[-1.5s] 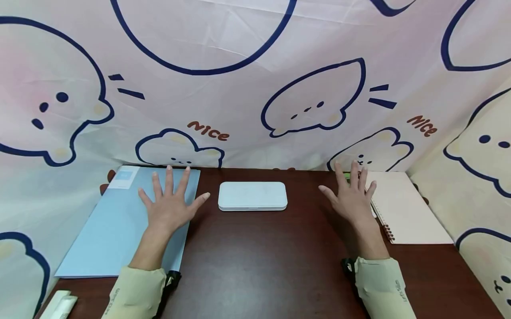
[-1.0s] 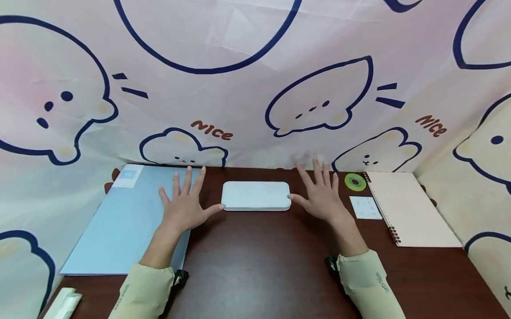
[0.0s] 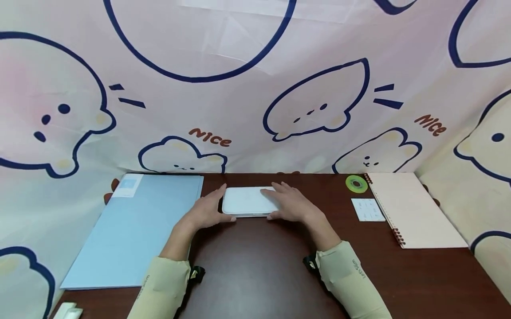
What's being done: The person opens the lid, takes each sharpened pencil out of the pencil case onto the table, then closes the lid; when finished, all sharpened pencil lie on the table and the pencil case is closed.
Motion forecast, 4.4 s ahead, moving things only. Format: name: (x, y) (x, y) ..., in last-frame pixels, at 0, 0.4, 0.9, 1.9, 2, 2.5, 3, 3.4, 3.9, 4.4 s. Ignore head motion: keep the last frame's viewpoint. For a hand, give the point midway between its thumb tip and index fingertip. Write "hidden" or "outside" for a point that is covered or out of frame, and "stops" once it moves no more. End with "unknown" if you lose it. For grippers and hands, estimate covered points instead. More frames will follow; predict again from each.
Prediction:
white pencil case lid: (255, 200) (254, 200) (252, 201) (251, 199) (251, 199) (251, 194) (251, 186) (252, 181) (253, 176) (253, 174)
right hand: (259, 202) (256, 202) (253, 203) (252, 202) (252, 202) (251, 196) (250, 187) (252, 181) (255, 166) (260, 162)

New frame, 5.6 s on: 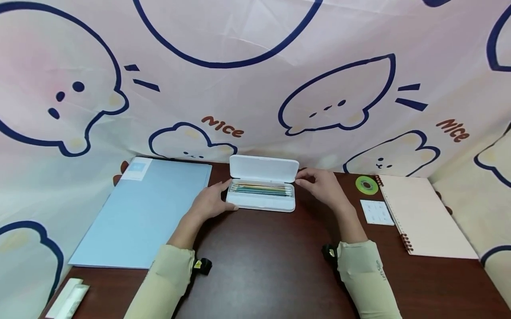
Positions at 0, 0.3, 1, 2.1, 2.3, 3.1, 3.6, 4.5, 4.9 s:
teal pencil: hidden hidden hidden (263, 193) (263, 192) (276, 186) (294, 184) (342, 183) (342, 190)
right hand: (290, 180) (285, 189) (280, 198) (281, 198) (281, 198) (294, 186) (309, 182) (353, 186) (354, 191)

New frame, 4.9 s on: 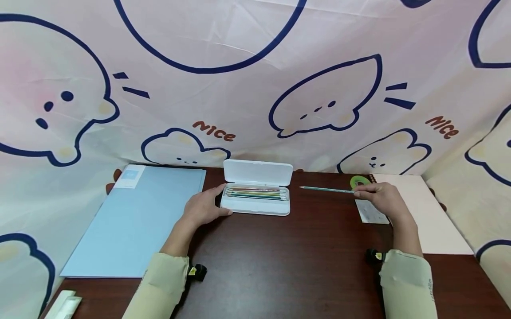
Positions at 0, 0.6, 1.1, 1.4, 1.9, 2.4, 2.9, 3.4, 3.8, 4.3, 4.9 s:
teal pencil: (330, 190) (325, 197) (320, 197) (320, 197) (318, 198) (329, 195) stops
right hand: (348, 191) (341, 198) (336, 200) (336, 200) (335, 198) (329, 189) (320, 190) (307, 184) (295, 185) (281, 189) (273, 190)

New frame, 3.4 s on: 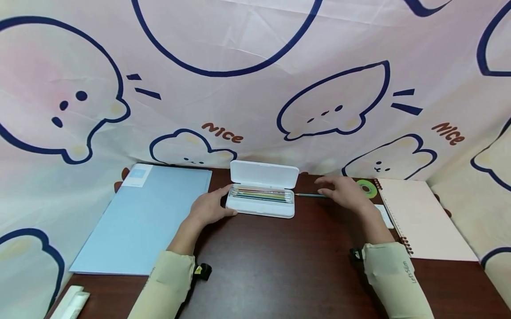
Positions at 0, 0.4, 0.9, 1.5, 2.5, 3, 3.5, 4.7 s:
right hand: (312, 187) (300, 187) (287, 191) (278, 192) (278, 197) (278, 197) (277, 198) (285, 191)

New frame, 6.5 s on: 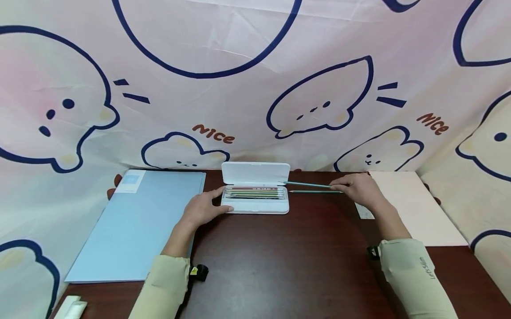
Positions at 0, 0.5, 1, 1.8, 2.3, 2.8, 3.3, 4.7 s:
teal pencil: (310, 184) (321, 186) (322, 191) (319, 196) (319, 192) (332, 194) stops
right hand: (327, 187) (340, 190) (339, 194) (336, 197) (337, 193) (335, 194) (335, 192) (299, 188)

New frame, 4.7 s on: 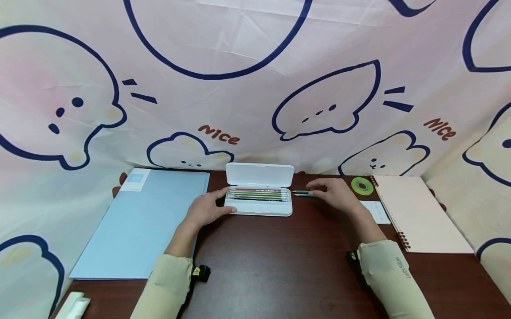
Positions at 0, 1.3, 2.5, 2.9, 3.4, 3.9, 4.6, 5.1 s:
dark striped pencil: (260, 199) (260, 199) (260, 199) (259, 198) (259, 197) (261, 193) (279, 188) (296, 184)
right hand: (303, 190) (280, 196) (276, 198) (277, 198) (277, 198) (277, 195) (300, 188) (315, 186)

